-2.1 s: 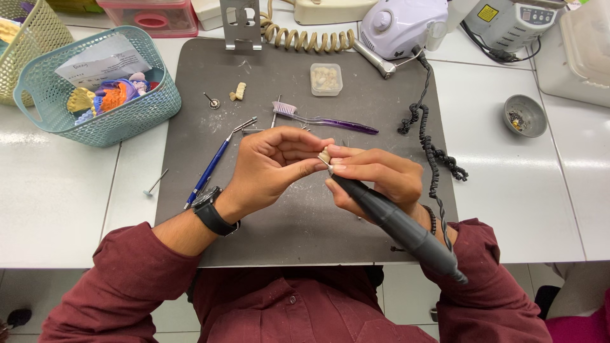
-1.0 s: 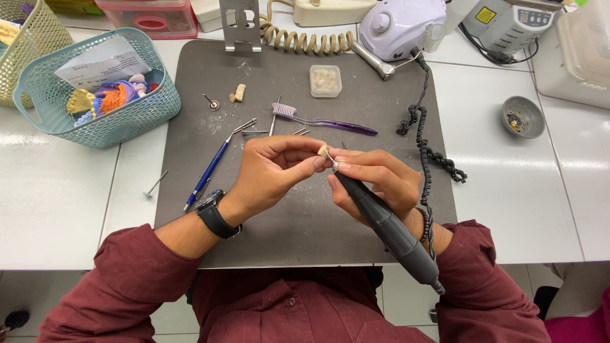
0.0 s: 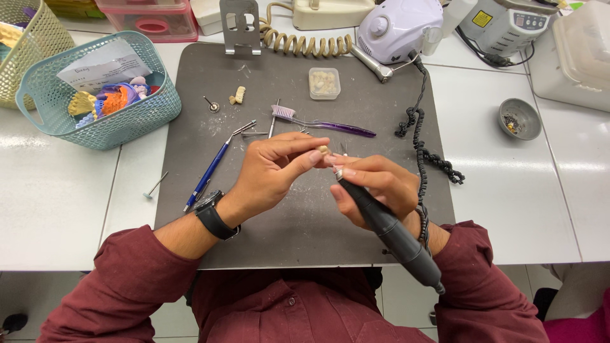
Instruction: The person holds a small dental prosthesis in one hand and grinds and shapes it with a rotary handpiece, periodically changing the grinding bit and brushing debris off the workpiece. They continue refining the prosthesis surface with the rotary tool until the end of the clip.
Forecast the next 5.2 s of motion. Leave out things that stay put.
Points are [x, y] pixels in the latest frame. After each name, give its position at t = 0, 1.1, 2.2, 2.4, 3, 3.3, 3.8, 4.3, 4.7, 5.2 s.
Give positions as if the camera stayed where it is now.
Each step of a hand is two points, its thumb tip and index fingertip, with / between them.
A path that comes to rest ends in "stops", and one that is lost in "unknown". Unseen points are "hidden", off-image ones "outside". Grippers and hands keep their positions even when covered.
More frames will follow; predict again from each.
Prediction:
black rotary handpiece: [389, 229] [384, 217] [414, 210] [402, 217] [376, 232] [371, 235] [365, 233] [362, 234] [370, 236] [364, 237]
small ivory dental prosthesis: [323, 150] [328, 166] [326, 168] [325, 167] [323, 165] [320, 164] stops
thin metal grinding bur: [332, 165] [358, 139] [341, 163] [333, 168] [326, 166] stops
left hand: [316, 156]/[329, 142] [323, 174]/[329, 143] [326, 177]/[326, 168] [326, 175]/[328, 165] [322, 168]/[325, 161] [320, 169]/[322, 158] stops
right hand: [333, 185]/[348, 170] [337, 171]/[346, 152] [348, 181]/[355, 167] [339, 186]/[348, 173] [324, 182]/[332, 171] [323, 181]/[331, 171] [318, 182]/[326, 172] stops

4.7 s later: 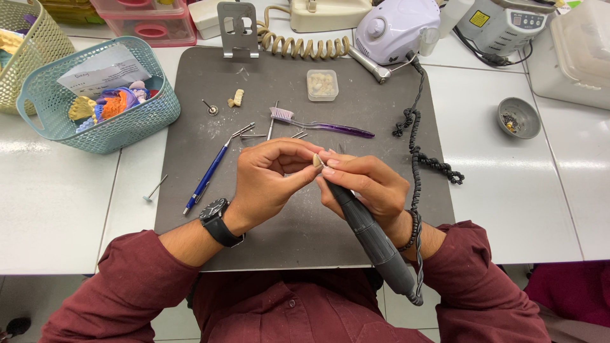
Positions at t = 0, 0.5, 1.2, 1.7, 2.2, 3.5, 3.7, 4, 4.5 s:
black rotary handpiece: [372, 236] [365, 238] [415, 209] [386, 235] [377, 240] [385, 209] [388, 209] [386, 209] [422, 200]
thin metal grinding bur: [321, 163] [320, 163] [345, 150] [331, 172] [321, 175] [355, 129] [357, 128] [356, 129] [333, 156]
left hand: [315, 165]/[317, 155] [313, 166]/[315, 156] [314, 159]/[326, 144] [312, 165]/[324, 160] [309, 163]/[322, 157] [316, 165]/[324, 156] [316, 172]/[324, 153] [319, 177]/[326, 153] [318, 175]/[312, 165]
right hand: [318, 181]/[325, 170] [314, 179]/[323, 170] [353, 167]/[360, 156] [331, 188]/[344, 178] [323, 191]/[332, 185] [332, 169]/[344, 148] [334, 168]/[347, 146] [333, 167]/[345, 147] [344, 169]/[340, 159]

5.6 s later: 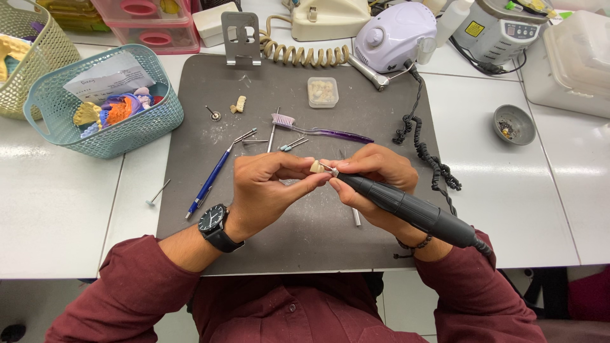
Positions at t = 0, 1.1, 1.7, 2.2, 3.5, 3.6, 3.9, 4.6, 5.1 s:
left hand: [321, 175]/[314, 162] [322, 176]/[311, 164] [322, 178]/[315, 162] [322, 176]/[319, 161] [314, 170]/[325, 154] [314, 170]/[325, 154] [313, 172]/[324, 155] [315, 174]/[324, 158] [311, 171]/[317, 156]

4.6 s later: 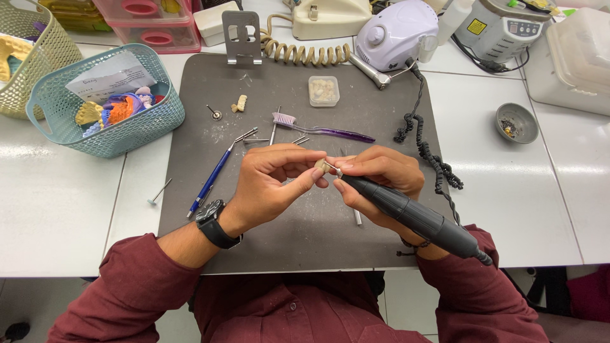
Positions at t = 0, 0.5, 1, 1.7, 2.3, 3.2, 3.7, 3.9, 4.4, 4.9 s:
black rotary handpiece: [410, 212] [418, 205] [415, 212] [415, 211] [434, 195] [330, 112] [373, 100] [380, 100] [339, 123] [350, 108]
small ivory dental prosthesis: [322, 167] [319, 165] [317, 170] [316, 169] [317, 170] hidden hidden hidden [304, 153] [304, 153]
thin metal grinding bur: [331, 166] [335, 167] [330, 170] [329, 172] [336, 176] [354, 99] [364, 56] [380, 50] [325, 85] [257, 115]
left hand: [317, 173]/[325, 157] [313, 170]/[319, 155] [313, 178]/[321, 159] [314, 176]/[320, 157] [314, 176]/[316, 160] [351, 130]/[349, 104] [414, 93]/[401, 111] [426, 108]/[409, 133] [306, 53]/[339, 71] [241, 114]/[240, 99]
right hand: [339, 185]/[345, 170] [345, 181]/[351, 168] [338, 189]/[346, 173] [336, 190]/[341, 174] [354, 176]/[353, 175] [368, 129]/[359, 147] [354, 123]/[369, 119] [354, 136]/[360, 133] [333, 160]/[343, 164] [334, 142]/[348, 152]

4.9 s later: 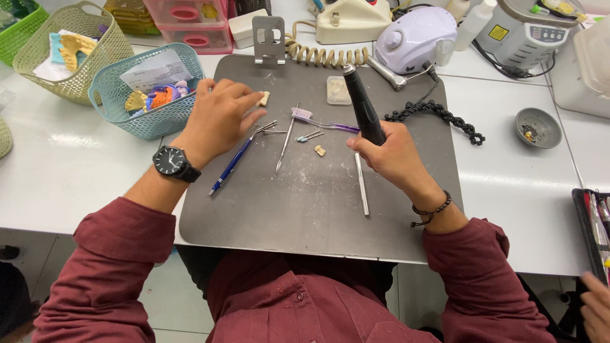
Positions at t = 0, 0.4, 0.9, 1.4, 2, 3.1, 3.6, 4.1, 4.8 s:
black rotary handpiece: [365, 110] [381, 104] [380, 103] [369, 110] [364, 114] [405, 115] [395, 109] [369, 113] [347, 135]
small ivory dental prosthesis: [320, 151] [320, 151] [320, 151] [320, 151] hidden [343, 160] [331, 169] [303, 145] [303, 145]
thin metal grinding bur: [275, 108] [245, 123] stops
cutting disc bit on mandrel: [241, 109] [241, 109] [241, 109] [241, 109] [241, 109] [241, 109] [241, 109] [241, 109] [296, 114]
left hand: [264, 112]/[264, 98] [258, 101]/[253, 101] [236, 105]/[235, 110] [292, 127]/[301, 120] [325, 157]/[338, 138] [334, 167]/[339, 140] [330, 175]/[341, 159] [277, 129]/[284, 118] [284, 111]/[289, 102]
right hand: [349, 141]/[362, 151] [357, 132]/[368, 146] [358, 131]/[368, 143] [351, 135]/[364, 146] [340, 152]/[345, 149] [358, 160]/[373, 156] [361, 138]/[371, 148] [351, 137]/[360, 144] [343, 148]/[358, 144]

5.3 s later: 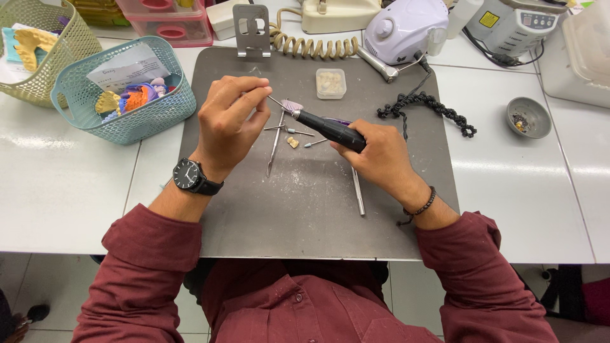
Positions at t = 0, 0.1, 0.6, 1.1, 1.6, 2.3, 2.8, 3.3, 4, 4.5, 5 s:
black rotary handpiece: [333, 131] [332, 132] [331, 131] [328, 131] [325, 124] [330, 132] [374, 95] [361, 115] [359, 123] [375, 127] [363, 153]
small ivory dental prosthesis: [293, 142] [293, 142] [293, 142] [293, 142] [293, 142] [292, 140] [291, 139] [320, 148] [326, 135] [324, 134] [331, 147]
cutting disc bit on mandrel: [276, 101] [278, 103] [276, 102] [276, 105] [275, 94] [309, 85] [362, 36] [356, 68] [348, 81] [361, 107] [347, 147]
left hand: [263, 99]/[269, 91] [265, 99]/[270, 91] [265, 100]/[270, 91] [263, 102]/[268, 93] [270, 97]/[272, 88] [331, 145]/[347, 130] [293, 142]/[299, 132] [316, 152]/[317, 146] [320, 144]/[326, 129] [319, 142]/[325, 131] [325, 154]/[332, 140]
right hand: [332, 145]/[346, 137] [332, 146]/[345, 138] [331, 145]/[344, 138] [330, 145]/[343, 139] [328, 140]/[341, 131] [326, 166]/[331, 176] [352, 113]/[361, 107] [336, 142]/[344, 121] [337, 141]/[349, 131] [363, 126]/[365, 111] [341, 155]/[341, 138]

